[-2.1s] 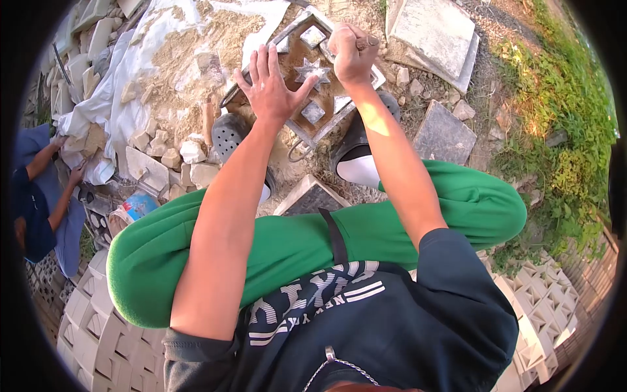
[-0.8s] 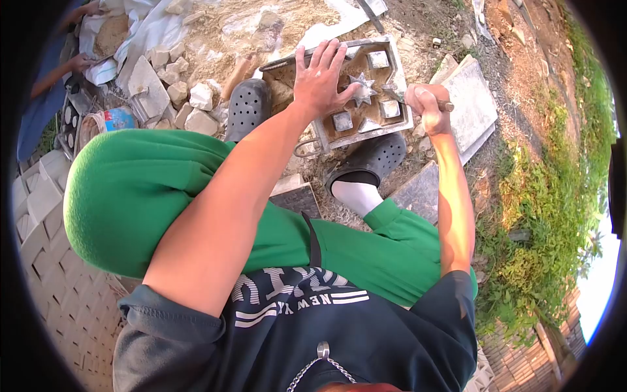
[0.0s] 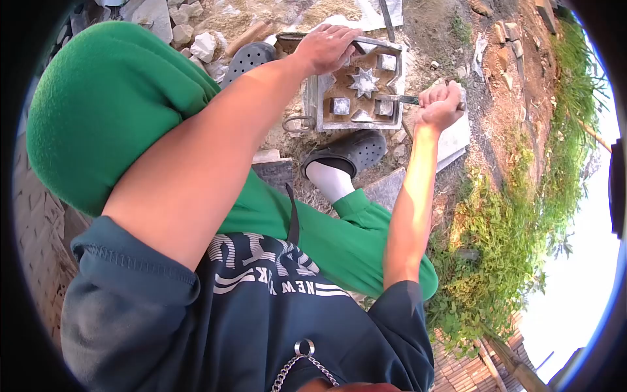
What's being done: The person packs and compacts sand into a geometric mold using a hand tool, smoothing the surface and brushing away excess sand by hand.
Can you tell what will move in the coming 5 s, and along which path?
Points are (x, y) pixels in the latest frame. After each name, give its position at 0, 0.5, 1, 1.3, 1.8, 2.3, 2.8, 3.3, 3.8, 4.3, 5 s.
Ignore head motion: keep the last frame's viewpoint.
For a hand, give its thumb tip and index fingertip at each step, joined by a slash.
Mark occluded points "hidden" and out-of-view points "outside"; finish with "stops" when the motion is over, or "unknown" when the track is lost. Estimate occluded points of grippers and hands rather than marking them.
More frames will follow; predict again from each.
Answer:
small green-banded tamping tool: (411, 100) (397, 123) (383, 123) (396, 131) (401, 125) (384, 104) (395, 112) (453, 106) (415, 73) (415, 77) (416, 78)
left hand: (353, 49)/(358, 30) (334, 43)/(330, 35) (319, 58)/(297, 52) (320, 87)/(329, 42) (319, 103)/(328, 44) (319, 103)/(328, 43) (328, 109)/(353, 55) (331, 140)/(350, 98) (316, 146)/(345, 97) (315, 146)/(346, 99) (269, 53)/(266, 52)
right hand: (452, 86)/(443, 107) (429, 106)/(417, 127) (411, 102)/(395, 117) (431, 113)/(411, 127) (446, 109)/(427, 124) (421, 94)/(401, 107) (441, 82)/(424, 98) (473, 70)/(464, 90) (407, 68)/(410, 64) (411, 85)/(414, 73) (419, 124)/(427, 109)

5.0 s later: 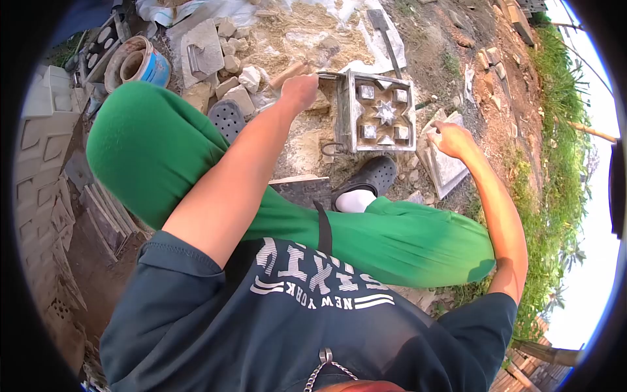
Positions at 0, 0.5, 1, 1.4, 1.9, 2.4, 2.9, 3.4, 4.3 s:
left hand: (313, 86)/(310, 86) (341, 63)/(334, 66) (294, 46)/(288, 43) (307, 43)/(299, 45) (323, 115)/(315, 110) (343, 102)/(337, 95) (313, 154)/(328, 133) (316, 154)/(324, 141) (415, 97)/(411, 86)
right hand: (432, 136)/(436, 126) (467, 112)/(470, 99) (439, 75)/(442, 61) (440, 102)/(444, 89) (369, 122)/(372, 115) (353, 95)/(355, 92) (326, 157)/(331, 158) (330, 163)/(329, 161) (411, 147)/(424, 144)

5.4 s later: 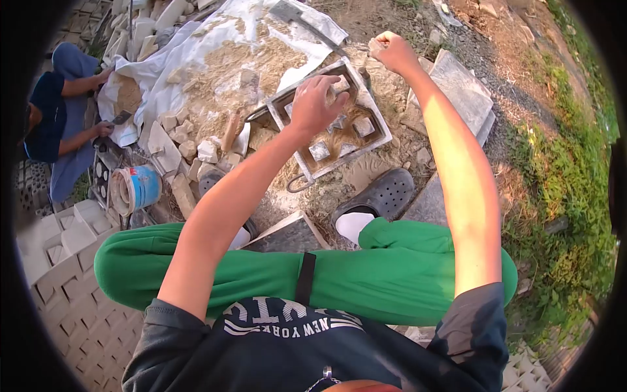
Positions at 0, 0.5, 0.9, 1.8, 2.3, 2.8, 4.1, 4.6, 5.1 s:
wooden-handled flat trowel: (244, 98) (244, 98) (243, 87) (396, 58) (395, 80) (385, 82) (371, 80) (385, 67) (384, 57)
white plastic sheet: (230, 69) (230, 69) (230, 69) (230, 69) (230, 69) (230, 69) (230, 69) (230, 69) (245, 82)
left hand: (345, 96)/(337, 81) (237, 123)/(228, 118) (238, 125)/(234, 124) (344, 40)/(343, 34) (348, 60)/(348, 53) (354, 65)/(352, 57) (333, 54)/(340, 48) (324, 39)/(326, 30) (324, 34)/(323, 31)
right hand: (371, 52)/(374, 43) (236, 93)/(239, 90) (229, 112)/(236, 119) (401, 69)/(406, 67) (394, 95)/(401, 90) (387, 95)/(393, 87) (377, 87)/(380, 83) (387, 76)/(391, 73) (384, 66)/(388, 62)

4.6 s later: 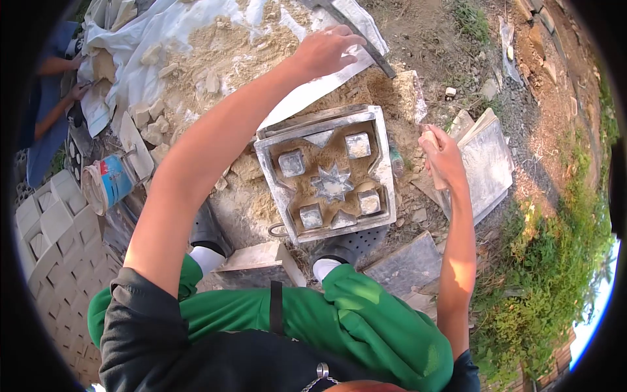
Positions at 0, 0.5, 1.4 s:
wooden-handled flat trowel: (419, 113) (423, 103) (340, 80)
white plastic sheet: (220, 54) (239, 63) (232, 73)
left hand: (356, 57)/(363, 43) (358, 49)/(358, 41) (268, 71)/(262, 72)
right hand: (420, 140)/(425, 129) (424, 132)/(429, 119) (374, 99)/(363, 81)

